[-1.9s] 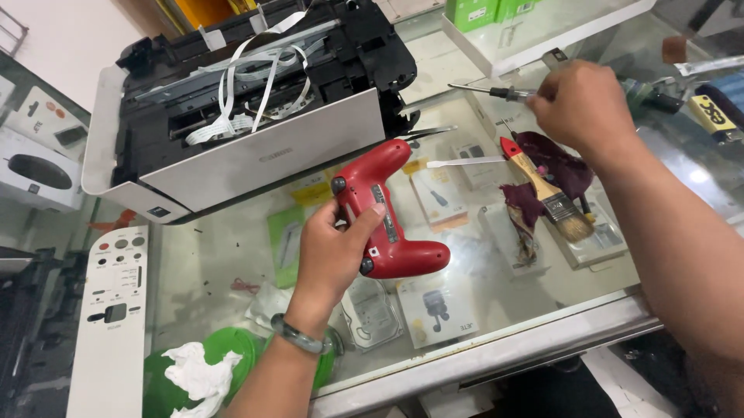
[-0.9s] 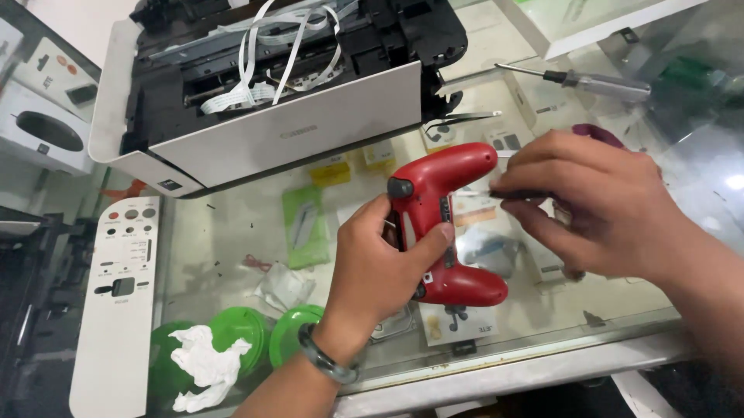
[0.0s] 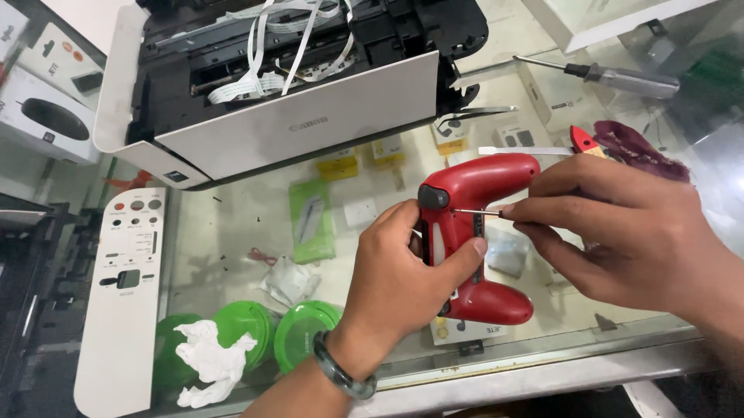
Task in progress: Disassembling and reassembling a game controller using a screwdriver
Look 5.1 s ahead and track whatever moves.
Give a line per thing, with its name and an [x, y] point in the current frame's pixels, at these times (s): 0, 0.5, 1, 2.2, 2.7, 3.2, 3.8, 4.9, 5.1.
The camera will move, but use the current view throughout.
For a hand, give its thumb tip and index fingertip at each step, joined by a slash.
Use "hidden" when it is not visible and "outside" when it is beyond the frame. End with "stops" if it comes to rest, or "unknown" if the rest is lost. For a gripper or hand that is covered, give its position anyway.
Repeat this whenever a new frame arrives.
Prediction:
red game controller: [465, 232] [463, 224] [467, 222] stops
small black screwdriver with pink cap: [502, 212] [514, 226] [523, 252] [544, 260] [542, 262] [543, 260] [541, 268] stops
left hand: [478, 242]/[444, 241] [477, 249]/[439, 242] [481, 259]/[438, 248] [485, 263]/[440, 255] [491, 267]/[445, 256] [485, 267]/[445, 250] [487, 268]/[445, 253] [479, 264]/[442, 253] [477, 260]/[438, 249]
right hand: [525, 219]/[510, 213] [542, 237]/[517, 228] [582, 260]/[529, 248] [512, 294]/[548, 247] [518, 293]/[550, 259] [518, 296]/[550, 252] [522, 285]/[550, 262] [531, 290]/[578, 302] [532, 269]/[558, 292]

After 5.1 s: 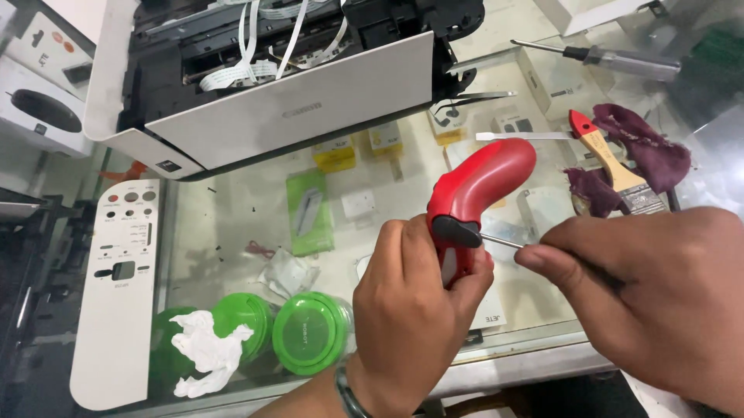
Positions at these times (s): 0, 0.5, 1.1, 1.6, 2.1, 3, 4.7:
red game controller: [467, 207] [459, 195] [448, 206] [453, 214] [373, 144] [340, 155] [281, 162]
small black screwdriver with pink cap: [537, 252] [521, 240] [560, 85] [532, 123] [335, 255] [246, 195] hidden
left hand: [472, 245]/[433, 235] [482, 238]/[434, 230] [456, 215]/[437, 204] [456, 219]/[458, 185] [354, 195]/[354, 202] [291, 175]/[288, 175] [273, 166]/[285, 123]
right hand: [529, 253]/[555, 277] [514, 246]/[565, 270] [558, 99]/[574, 134] [502, 147]/[517, 151] [367, 240]/[359, 222] [272, 189]/[273, 191] [405, 97]/[390, 94]

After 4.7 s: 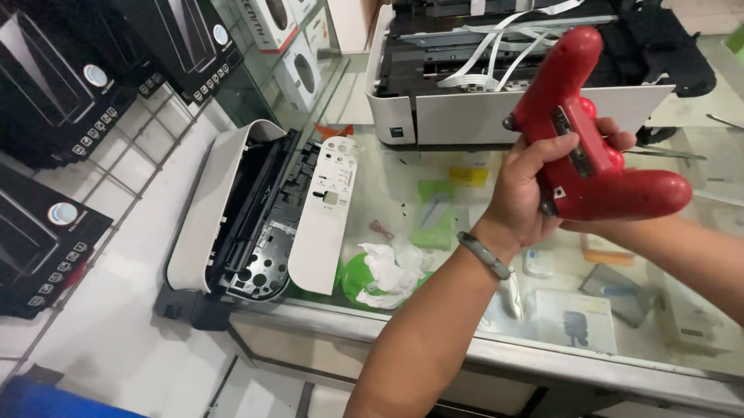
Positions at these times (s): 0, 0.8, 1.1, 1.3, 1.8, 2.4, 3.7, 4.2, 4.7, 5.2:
red game controller: [575, 139] [578, 143] [519, 131] [505, 131] [525, 148] [536, 151] [573, 172] [613, 194] [639, 201] [639, 204]
small black screwdriver with pink cap: hidden [465, 173] [630, 157] [650, 182] [713, 226] [711, 251] [655, 181] [734, 166] outside outside
left hand: [573, 140]/[593, 115] [580, 152]/[603, 117] [514, 134]/[532, 104] [505, 134]/[522, 113] [526, 148]/[538, 127] [541, 149]/[547, 129] [579, 168]/[572, 144] [619, 193]/[616, 164] [646, 209]/[636, 168] [646, 213]/[633, 172]
right hand: [599, 135]/[593, 128] [555, 117]/[536, 106] [595, 180]/[583, 163] [620, 196]/[601, 177] [666, 256]/[654, 230] [668, 273]/[646, 258] [637, 184]/[635, 173] [698, 175]/[691, 169] [710, 158]/[709, 147] [713, 161]/[718, 152]

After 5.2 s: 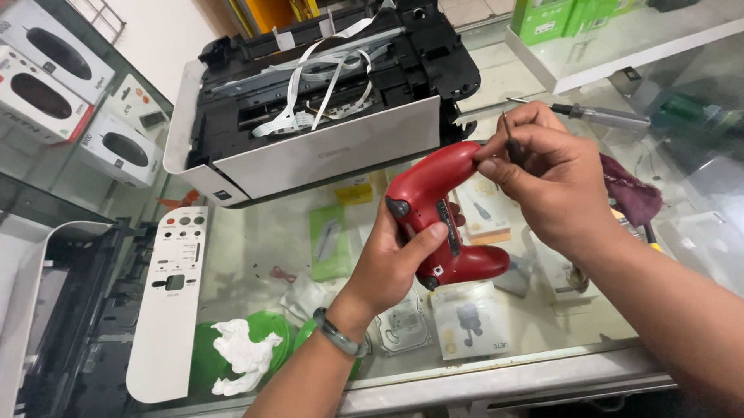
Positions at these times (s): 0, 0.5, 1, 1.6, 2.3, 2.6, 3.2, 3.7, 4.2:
red game controller: [437, 216] [438, 216] [437, 214] [434, 211] [433, 212] [433, 213] [441, 227] [445, 233] [446, 235]
small black screwdriver with pink cap: [514, 151] [515, 154] [514, 159] [509, 167] [496, 178] [497, 179] [497, 178] [498, 177] [500, 172]
left hand: [439, 227]/[429, 184] [442, 227]/[430, 181] [443, 229]/[429, 175] [442, 225]/[426, 182] [442, 223]/[428, 184] [444, 224]/[430, 188] [441, 223]/[433, 195] [437, 219]/[443, 197] [434, 217]/[447, 202]
right hand: [478, 163]/[478, 154] [483, 162]/[484, 159] [484, 162]/[489, 161] [492, 152]/[496, 148] [500, 166]/[491, 160] [500, 164]/[490, 158] [496, 168]/[481, 153] [487, 170]/[473, 153] [475, 168]/[479, 144]

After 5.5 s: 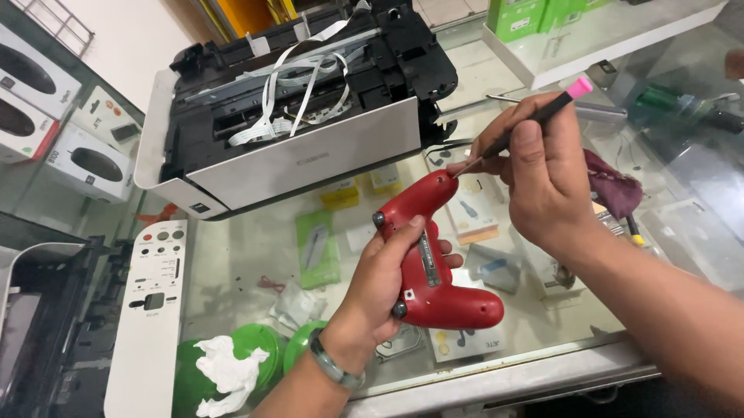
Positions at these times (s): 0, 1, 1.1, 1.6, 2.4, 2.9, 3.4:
red game controller: [424, 255] [435, 266] [436, 266] [437, 267] [436, 268] [438, 269] [442, 276]
small black screwdriver with pink cap: [521, 128] [506, 143] [508, 143] [510, 141] [508, 142] [504, 148] [503, 154]
left hand: [419, 219]/[433, 224] [427, 226]/[441, 232] [427, 226]/[441, 234] [428, 229]/[443, 237] [428, 229]/[442, 236] [431, 231]/[443, 238] [439, 236]/[443, 238]
right hand: [521, 130]/[506, 129] [491, 148]/[487, 147] [491, 148]/[487, 147] [495, 145]/[486, 147] [495, 147]/[486, 149] [485, 157]/[485, 154] [465, 167]/[490, 167]

